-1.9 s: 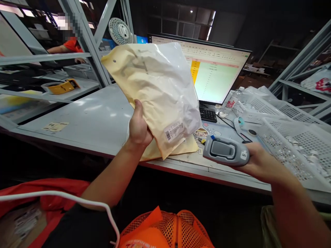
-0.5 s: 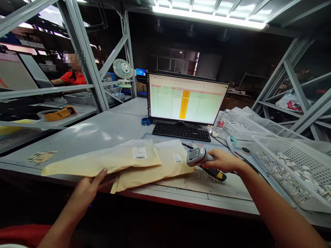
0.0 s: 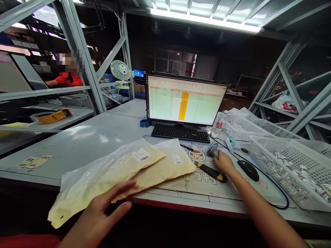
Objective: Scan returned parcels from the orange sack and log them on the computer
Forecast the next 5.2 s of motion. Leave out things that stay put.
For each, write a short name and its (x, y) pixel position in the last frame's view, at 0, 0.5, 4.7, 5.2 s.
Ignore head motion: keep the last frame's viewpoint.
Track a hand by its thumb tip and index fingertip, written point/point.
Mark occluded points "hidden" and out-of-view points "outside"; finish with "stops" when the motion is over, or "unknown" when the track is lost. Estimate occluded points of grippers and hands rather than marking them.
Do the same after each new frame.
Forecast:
grey barcode scanner: (214, 151) hidden (220, 156) (220, 156)
pink plastic mailer parcel: hidden hidden (130, 151) (170, 150)
left hand: (129, 198)/(132, 182) (140, 179)/(137, 162) (116, 152)/(116, 147) (159, 148)/(154, 144)
right hand: (215, 157)/(217, 152) (200, 145)/(200, 140) unknown

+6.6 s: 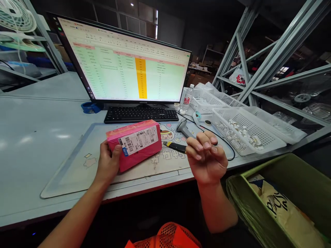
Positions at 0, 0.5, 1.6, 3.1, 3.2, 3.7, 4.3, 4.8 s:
grey barcode scanner: (184, 129) (184, 129) (170, 175) (176, 131) stops
pink plastic mailer parcel: (135, 144) (135, 144) (137, 144) (112, 158) (113, 159) (120, 160) (113, 159) (113, 159)
black and yellow utility knife: (175, 147) (175, 147) (175, 147) (175, 147) (175, 147) (144, 149) (60, 157) (32, 160)
left hand: (122, 144)/(114, 143) (121, 143)/(116, 141) (118, 146)/(121, 143) (84, 177)/(89, 148) (83, 177)/(89, 148) (106, 185)/(96, 151) (103, 178)/(90, 149) (100, 176)/(92, 151)
right hand: (212, 147)/(212, 145) (194, 130)/(195, 128) (182, 185)/(171, 166) (160, 122)/(163, 119) (160, 122)/(163, 119) unknown

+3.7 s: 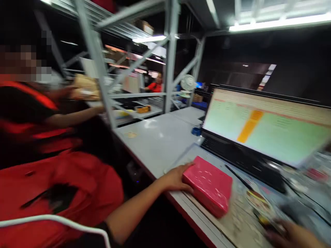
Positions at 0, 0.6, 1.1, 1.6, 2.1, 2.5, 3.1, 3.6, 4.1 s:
pink plastic mailer parcel: (208, 185) (205, 180) (204, 180) (202, 176) (203, 174) (209, 180) stops
black and yellow utility knife: (247, 198) (207, 164) (197, 158) (199, 157) (246, 211) (241, 185) (210, 167) (263, 204) (258, 202)
left hand: (193, 197)/(195, 164) (194, 189)/(195, 161) (192, 186)/(194, 163) (192, 181)/(194, 161) (191, 180)/(194, 165) (197, 189)/(197, 169) (194, 184)/(195, 176) (196, 180)/(194, 167) (209, 171)/(211, 174)

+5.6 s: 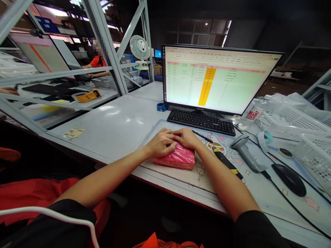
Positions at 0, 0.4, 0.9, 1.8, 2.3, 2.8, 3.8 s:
black and yellow utility knife: (227, 163) (227, 163) (227, 163) (227, 163) (220, 155) (172, 143) (231, 159)
left hand: (176, 143)/(169, 150) (176, 146)/(166, 154) (188, 154)/(182, 151) (188, 163)/(179, 170) (168, 162)/(167, 149) (166, 164)/(148, 135) (173, 161)/(174, 152)
right hand: (172, 136)/(168, 136) (179, 127)/(178, 132) (175, 138)/(173, 133) (172, 131)/(179, 136) (214, 159)/(217, 148) (190, 151)/(183, 139) (238, 170)/(234, 157)

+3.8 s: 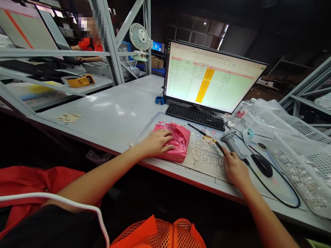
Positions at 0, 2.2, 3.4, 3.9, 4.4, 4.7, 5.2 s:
pink plastic mailer parcel: (173, 142) (172, 142) (171, 143) (166, 151) (189, 203) (176, 225) (172, 234)
black and yellow utility knife: (221, 148) (221, 156) stops
white and pale blue beauty box: hidden (167, 136) (174, 139) (176, 142) (184, 206) (170, 235) outside
left hand: (174, 147)/(174, 140) (183, 162)/(179, 138) (178, 159)/(178, 140) (179, 143)/(179, 132) (182, 198)/(182, 172) (174, 211)/(174, 215) (169, 221)/(164, 230)

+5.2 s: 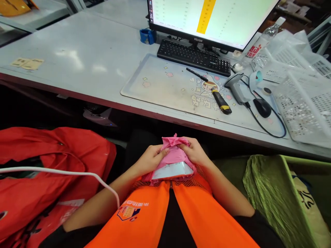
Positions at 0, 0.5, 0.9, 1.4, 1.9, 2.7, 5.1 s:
pink plastic mailer parcel: (173, 158) (178, 151) (181, 150) (182, 147) (180, 145) (173, 145) hidden
white and pale blue beauty box: (173, 170) (173, 163) (178, 162) (174, 160) (175, 158) (169, 146) (152, 69)
left hand: (170, 151)/(167, 158) (166, 148)/(169, 152) (176, 149)/(173, 155) (172, 145)/(166, 154) (175, 143)/(170, 152) (170, 157)/(173, 147) (128, 43)/(126, 52)
right hand: (177, 144)/(178, 148) (178, 149)/(173, 141) (184, 147)/(188, 152) (182, 142)/(182, 142) (187, 144)/(184, 145) (173, 136)/(173, 140) (296, 111)/(291, 111)

